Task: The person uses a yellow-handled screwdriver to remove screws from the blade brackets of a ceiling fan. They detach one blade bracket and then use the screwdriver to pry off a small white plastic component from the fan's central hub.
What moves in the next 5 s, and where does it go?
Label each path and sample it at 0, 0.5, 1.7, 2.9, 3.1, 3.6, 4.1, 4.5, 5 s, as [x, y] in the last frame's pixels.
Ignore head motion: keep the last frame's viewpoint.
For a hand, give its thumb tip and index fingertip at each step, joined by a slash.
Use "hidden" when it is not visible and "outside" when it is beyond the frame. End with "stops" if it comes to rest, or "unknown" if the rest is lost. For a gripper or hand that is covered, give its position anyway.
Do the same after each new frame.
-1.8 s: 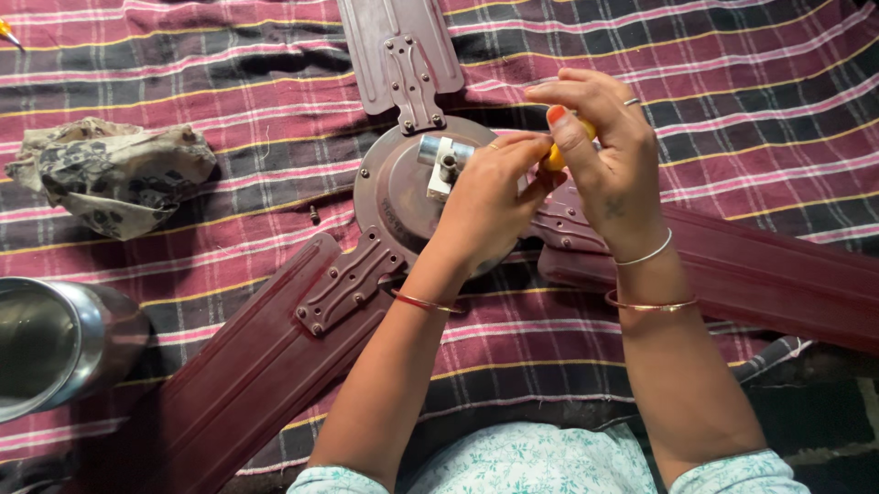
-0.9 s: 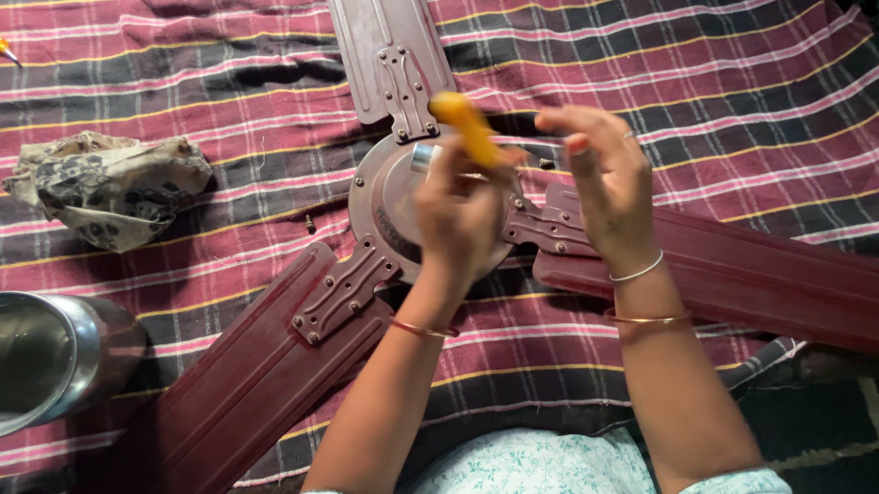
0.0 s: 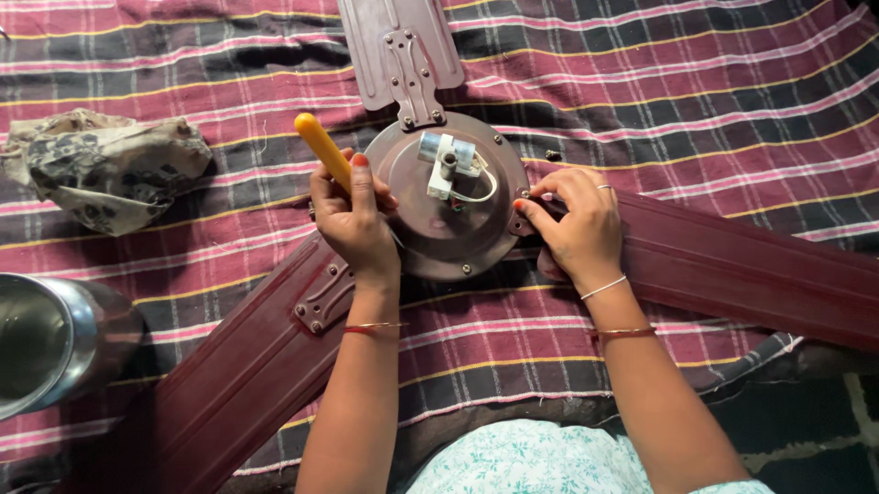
yellow-handled screwdriver: [336, 165] [342, 163] [345, 157] [345, 155] stops
left hand: [356, 162]/[349, 156] [363, 160]/[358, 155] [367, 157]/[362, 153] [367, 154]/[364, 150] stops
right hand: [519, 204]/[537, 197] [527, 201]/[527, 191] [529, 195]/[532, 186] [536, 196]/[533, 185] [532, 201]/[533, 186] [527, 194]/[530, 185] [541, 198]/[518, 180] [529, 193]/[532, 182] [532, 193]/[539, 182]

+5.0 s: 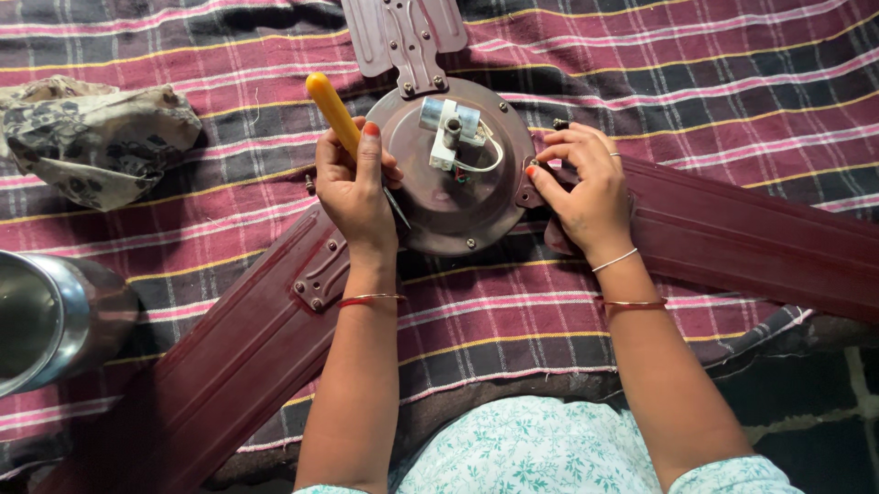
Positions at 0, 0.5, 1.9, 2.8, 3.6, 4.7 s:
small metal screw: [533, 162] [534, 162] [532, 162] [535, 160] [535, 159] [582, 125]
right hand: [536, 171]/[543, 158] [533, 170]/[539, 159] [542, 172]/[540, 155] [539, 170]/[546, 148] [540, 171]/[544, 148] [584, 129]/[590, 115]

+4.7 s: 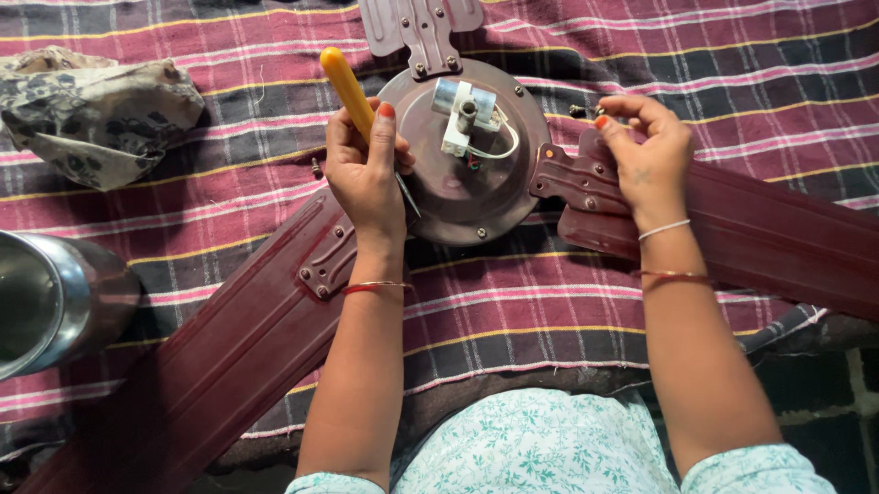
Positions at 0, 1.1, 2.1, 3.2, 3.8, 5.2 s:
yellow-handled screwdriver: [360, 107] [360, 110] [361, 110] [367, 106] [371, 98] [448, 92]
maroon fan blade with bracket: [744, 231] [764, 240] stops
round fan motor hub with attached blade: [461, 154] [461, 154] [461, 154] [461, 153] [463, 151] [482, 176]
left hand: [383, 109]/[377, 105] [381, 113]/[377, 108] [385, 113]/[379, 109] [392, 111]/[385, 107] [396, 106]/[389, 98] [469, 103]/[462, 101]
right hand: [600, 117]/[607, 102] [636, 134]/[645, 136] [552, 167]/[555, 129] [536, 154]/[537, 108] [536, 154]/[535, 112] [536, 113]/[540, 108]

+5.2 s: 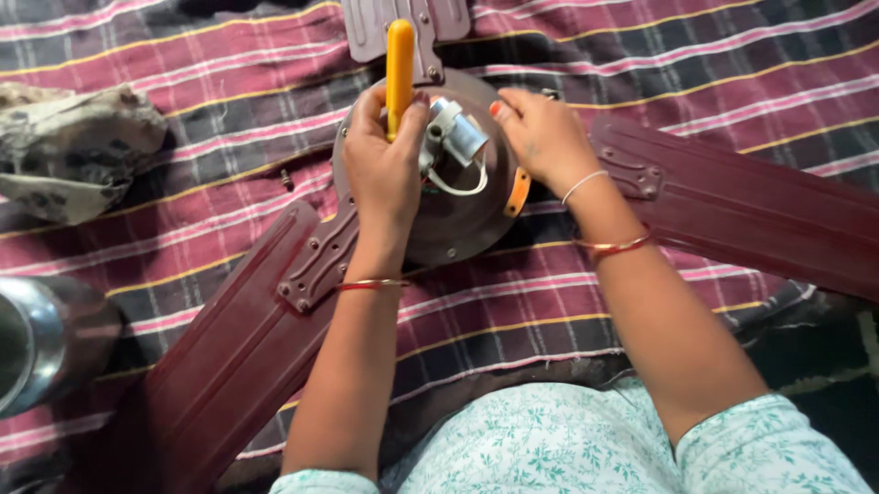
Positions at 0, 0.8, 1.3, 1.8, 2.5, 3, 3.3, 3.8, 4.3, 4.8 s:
yellow-handled screwdriver: [398, 89] [394, 123] [402, 135] [405, 146] [398, 141] [389, 138] [404, 134] [402, 132] [402, 136] [384, 134]
round fan motor hub with attached blade: [439, 172] [441, 203] [439, 201] [437, 206] stops
silver-blue cylindrical capacitor: [459, 130] [459, 130] [459, 130] [447, 150] [436, 149] [425, 151] [424, 153] [424, 153] [423, 157] [422, 149]
left hand: [420, 98]/[415, 97] [412, 129]/[412, 123] [420, 141]/[413, 132] [422, 166]/[414, 139] [416, 166]/[409, 133] [411, 155]/[405, 134] [435, 149]/[423, 136] [448, 155]/[423, 131] [447, 155]/[413, 129] [430, 154]/[411, 133]
right hand: [496, 101]/[501, 96] [512, 159]/[517, 143] [489, 185]/[490, 155] [465, 194]/[469, 149] [467, 189]/[467, 147] [469, 177]/[469, 147] [469, 167]/[464, 143] [478, 171]/[471, 148] [478, 173]/[473, 150] [476, 170]/[464, 148]

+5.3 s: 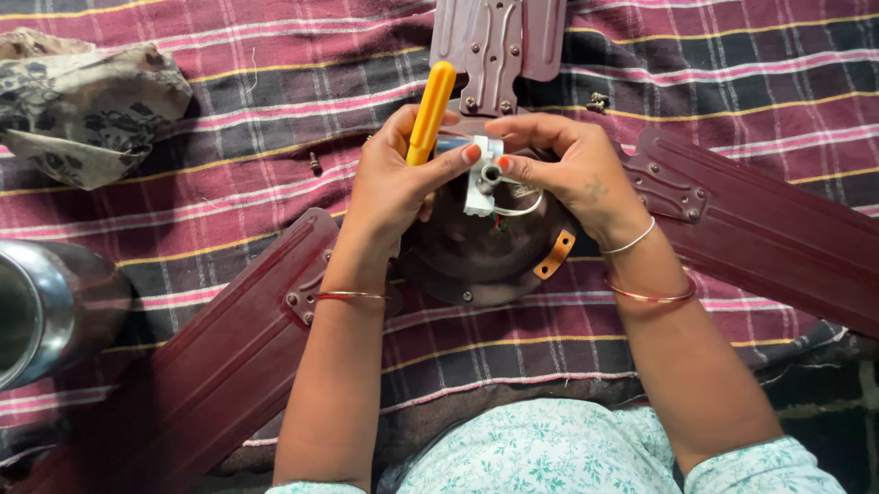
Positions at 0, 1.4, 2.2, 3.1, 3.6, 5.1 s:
yellow-handled screwdriver: [427, 122] [392, 118] [388, 116] [325, 145] [367, 252] [398, 262]
round fan motor hub with attached blade: [485, 215] [483, 208] [475, 203] [475, 203] [458, 188] [456, 189]
silver-blue cylindrical capacitor: [464, 145] [440, 132] [521, 89] [551, 145] [548, 120] [548, 120]
left hand: [476, 149]/[455, 120] [426, 121]/[420, 89] [423, 127]/[412, 82] [311, 126]/[365, 130] [380, 230]/[383, 203] [422, 253]/[424, 224]
right hand: [501, 164]/[493, 132] [500, 156]/[479, 120] [541, 169]/[561, 90] [432, 213]/[484, 113] [482, 202]/[452, 131] [497, 204]/[449, 140]

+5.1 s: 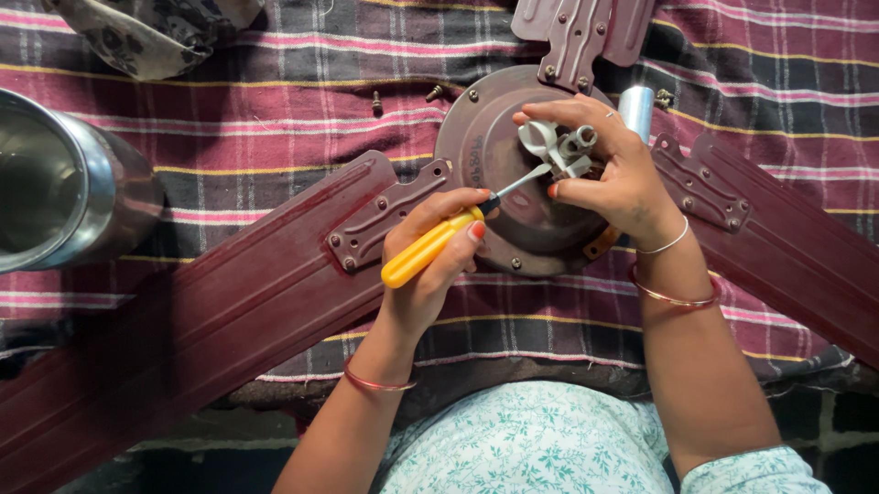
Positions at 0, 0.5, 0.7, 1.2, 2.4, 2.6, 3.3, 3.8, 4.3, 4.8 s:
yellow-handled screwdriver: [446, 235] [502, 283] [488, 288] [478, 247] [459, 234] [464, 213] [469, 233] [464, 244] [464, 230] [467, 213]
left hand: [475, 231]/[481, 199] [490, 313]/[516, 238] [488, 296]/[500, 236] [493, 255]/[493, 216] [478, 244]/[483, 198] [465, 241]/[488, 197] [484, 242]/[489, 195] [488, 248]/[492, 200] [490, 234]/[493, 200] [471, 236]/[497, 186]

